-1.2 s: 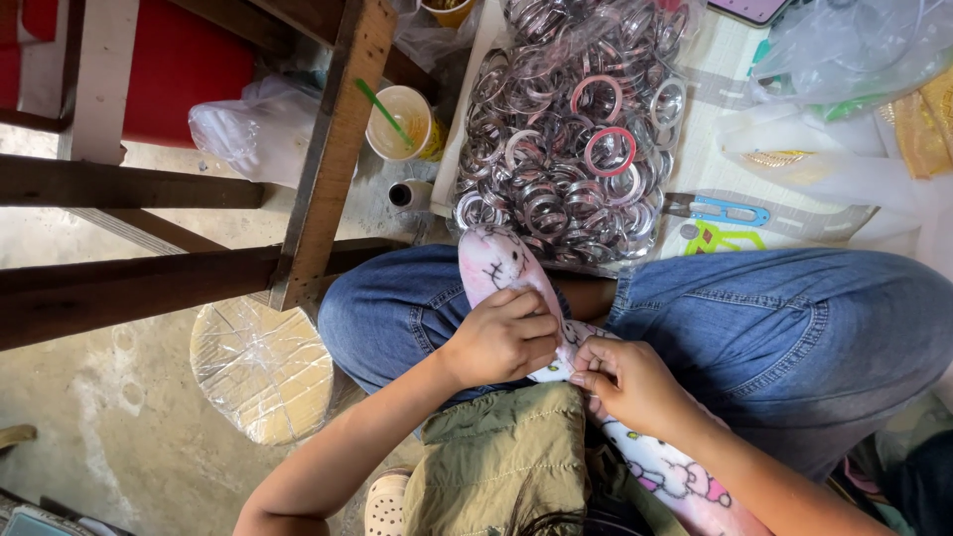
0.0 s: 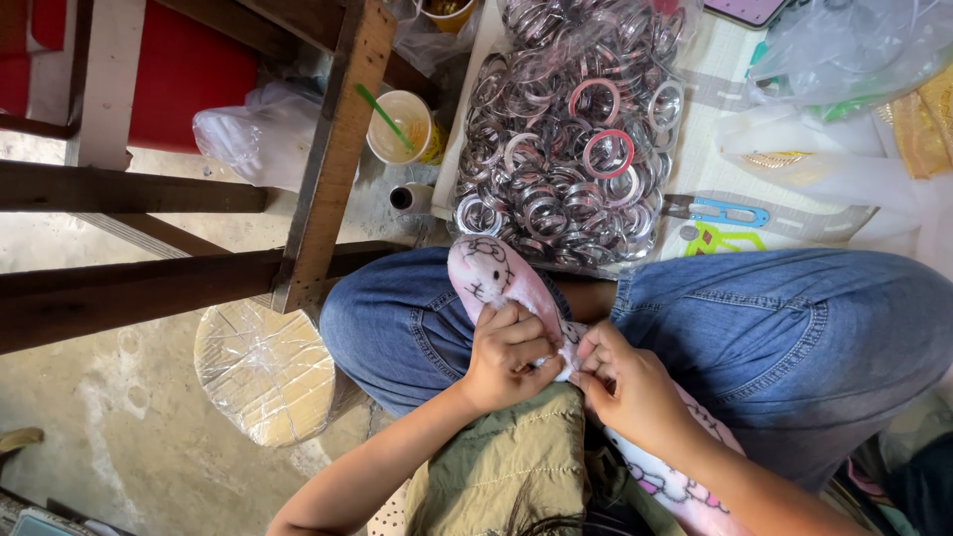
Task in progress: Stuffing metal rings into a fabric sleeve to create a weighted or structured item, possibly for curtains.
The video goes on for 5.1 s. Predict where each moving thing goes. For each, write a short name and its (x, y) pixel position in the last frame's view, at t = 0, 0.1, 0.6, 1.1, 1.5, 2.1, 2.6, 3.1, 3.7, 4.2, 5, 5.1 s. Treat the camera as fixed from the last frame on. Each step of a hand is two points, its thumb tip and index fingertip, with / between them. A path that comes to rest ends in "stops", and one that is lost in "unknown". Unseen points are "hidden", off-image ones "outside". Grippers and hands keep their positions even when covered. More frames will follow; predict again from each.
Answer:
pink Hello Kitty stuffed fabric sleeve: (575, 362) (574, 362) (576, 364) (575, 359) (578, 370) (594, 372) (595, 371) (589, 367) (579, 366) stops
needle with white thread: hidden hidden hidden hidden hidden (635, 302) (669, 288) hidden hidden hidden hidden hidden
left hand: (563, 345)/(549, 358) (562, 345)/(548, 357) (564, 346)/(550, 358) (565, 347)/(548, 359) (565, 340)/(541, 359) (535, 341)/(537, 343) (533, 326)/(529, 340) (536, 349)/(559, 347) (537, 349)/(551, 345) (546, 347)/(551, 347) (555, 352)/(560, 349) (555, 350)/(561, 350)
right hand: (575, 379)/(583, 362) (579, 383)/(583, 375) (580, 389)/(583, 387) (573, 372)/(576, 370) (570, 352)/(564, 346) (720, 294)/(706, 280) (789, 248)/(790, 242) (625, 366)/(607, 364) (581, 379)/(587, 390) (579, 375)/(585, 382) (581, 378)/(576, 375) (579, 378)/(576, 375)

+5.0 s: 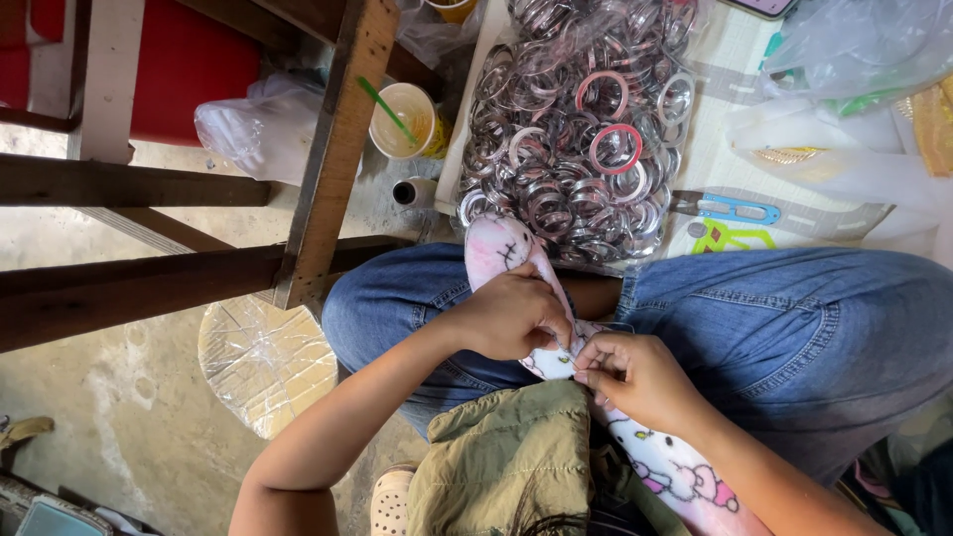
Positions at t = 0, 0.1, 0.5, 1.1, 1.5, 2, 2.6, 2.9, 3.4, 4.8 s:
pink Hello Kitty stuffed fabric sleeve: (578, 363) (578, 363) (577, 366) (578, 366) (585, 367) (587, 366) (586, 364) (588, 368) (600, 372) (599, 363)
needle with white thread: hidden hidden (580, 348) (578, 341) (577, 335) (557, 333) (565, 321) (588, 319) (626, 317) hidden
left hand: (558, 350)/(564, 347) (559, 349)/(565, 349) (557, 344)/(569, 351) (557, 345)/(569, 349) (554, 347)/(566, 352) (545, 342)/(561, 338) (546, 342)/(588, 282) (545, 339)/(591, 281) (529, 354)/(562, 347) (546, 351)/(556, 351)
right hand: (585, 377)/(580, 374) (583, 377)/(580, 374) (584, 371)/(581, 373) (584, 367)/(583, 367) (567, 366)/(574, 366) (563, 357)/(561, 355) (553, 351)/(559, 350) (551, 337)/(555, 339) (711, 317)/(693, 306) (628, 290)/(630, 259)

